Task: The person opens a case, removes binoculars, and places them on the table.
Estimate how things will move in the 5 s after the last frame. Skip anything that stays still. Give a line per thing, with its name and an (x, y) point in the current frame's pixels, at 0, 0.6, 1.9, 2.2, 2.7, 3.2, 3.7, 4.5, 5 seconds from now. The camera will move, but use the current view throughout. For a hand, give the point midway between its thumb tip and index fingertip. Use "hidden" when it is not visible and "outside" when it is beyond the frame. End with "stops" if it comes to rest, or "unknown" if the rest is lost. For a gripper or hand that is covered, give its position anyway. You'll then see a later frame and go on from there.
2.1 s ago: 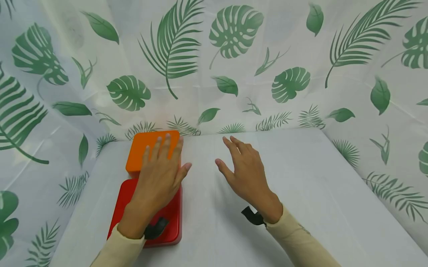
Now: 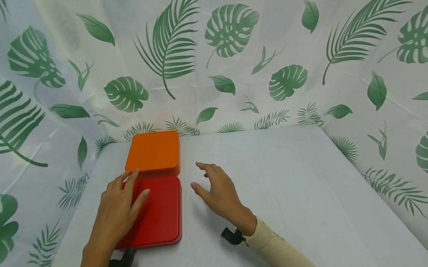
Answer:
red square lid: (148, 210) (148, 210) (146, 212) (146, 212) (146, 212) (145, 211) (146, 211) (175, 204) (194, 203)
left hand: (151, 180) (138, 185) (130, 200) (130, 204) (130, 203) (129, 203) (128, 201) (156, 193) (174, 193)
right hand: (201, 174) (194, 182) (183, 197) (183, 199) (184, 200) (183, 199) (186, 196) (214, 191) (230, 191)

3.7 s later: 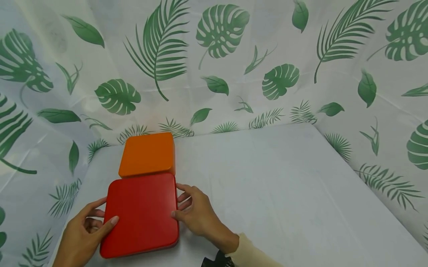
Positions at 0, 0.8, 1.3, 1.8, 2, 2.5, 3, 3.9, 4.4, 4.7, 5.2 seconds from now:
red square lid: (140, 214) (170, 207) (189, 206) (206, 206) (212, 205) (221, 207) (227, 208) (232, 210) stops
left hand: (122, 205) (150, 196) (168, 195) (185, 196) (191, 196) (202, 199) (208, 202) (213, 203) (213, 204) (214, 203) (220, 201)
right hand: (181, 198) (209, 192) (225, 192) (242, 193) (247, 194) (255, 196) (260, 198) (263, 202) (263, 203) (263, 204) (261, 198)

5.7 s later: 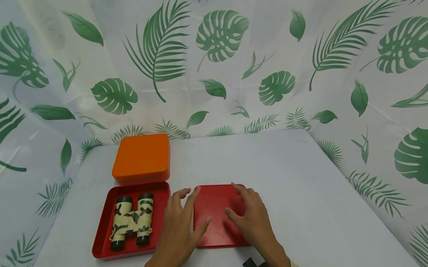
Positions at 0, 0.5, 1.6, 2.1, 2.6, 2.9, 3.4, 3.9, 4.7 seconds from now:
left hand: (213, 202) (191, 197) (151, 198) (135, 202) (131, 210) (132, 212) (131, 214) (133, 217) (132, 220)
right hand: (236, 196) (215, 195) (179, 200) (165, 205) (155, 209) (151, 210) (151, 212) (151, 214) (151, 217)

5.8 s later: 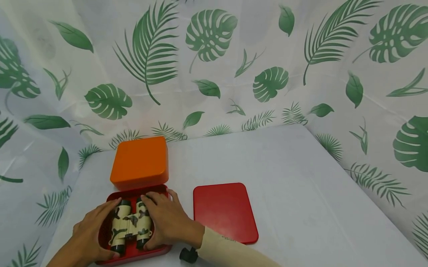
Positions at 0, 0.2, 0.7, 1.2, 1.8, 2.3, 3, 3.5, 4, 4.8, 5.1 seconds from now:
camouflage binoculars: (131, 225) (130, 222) (135, 217) (151, 212) (170, 207) (186, 204) (204, 201) (213, 201) (221, 201) (234, 202) (239, 203)
left hand: (130, 223) (128, 221) (133, 218) (151, 213) (169, 207) (184, 203) (201, 201) (211, 200) (219, 200) (233, 200) (238, 201)
right hand: (149, 220) (148, 218) (153, 213) (170, 208) (189, 203) (205, 200) (222, 199) (232, 198) (239, 199) (253, 199) (258, 200)

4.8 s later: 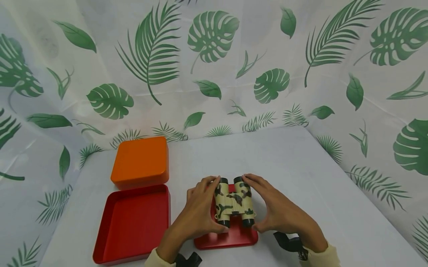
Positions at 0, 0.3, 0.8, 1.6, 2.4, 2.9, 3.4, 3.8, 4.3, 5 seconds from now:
camouflage binoculars: (234, 202) (239, 203) (244, 204) (256, 206) (264, 208) (269, 208) (271, 209) (274, 210) (277, 210) (279, 211)
left hand: (233, 200) (238, 201) (243, 202) (255, 204) (264, 203) (267, 204) (270, 205) (274, 207) (277, 207) (277, 207)
right hand: (253, 200) (258, 201) (262, 202) (274, 204) (284, 207) (290, 206) (292, 208) (295, 209) (299, 209) (300, 208)

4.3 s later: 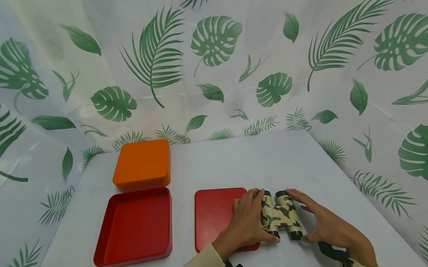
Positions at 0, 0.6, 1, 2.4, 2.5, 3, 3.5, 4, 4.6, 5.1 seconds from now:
left hand: (279, 211) (279, 212) (279, 212) (232, 176) (228, 175) (210, 168) (192, 165) (176, 162) (165, 160) (156, 159)
right hand: (301, 214) (302, 213) (303, 215) (244, 176) (240, 174) (225, 168) (210, 162) (199, 159) (193, 156) (188, 156)

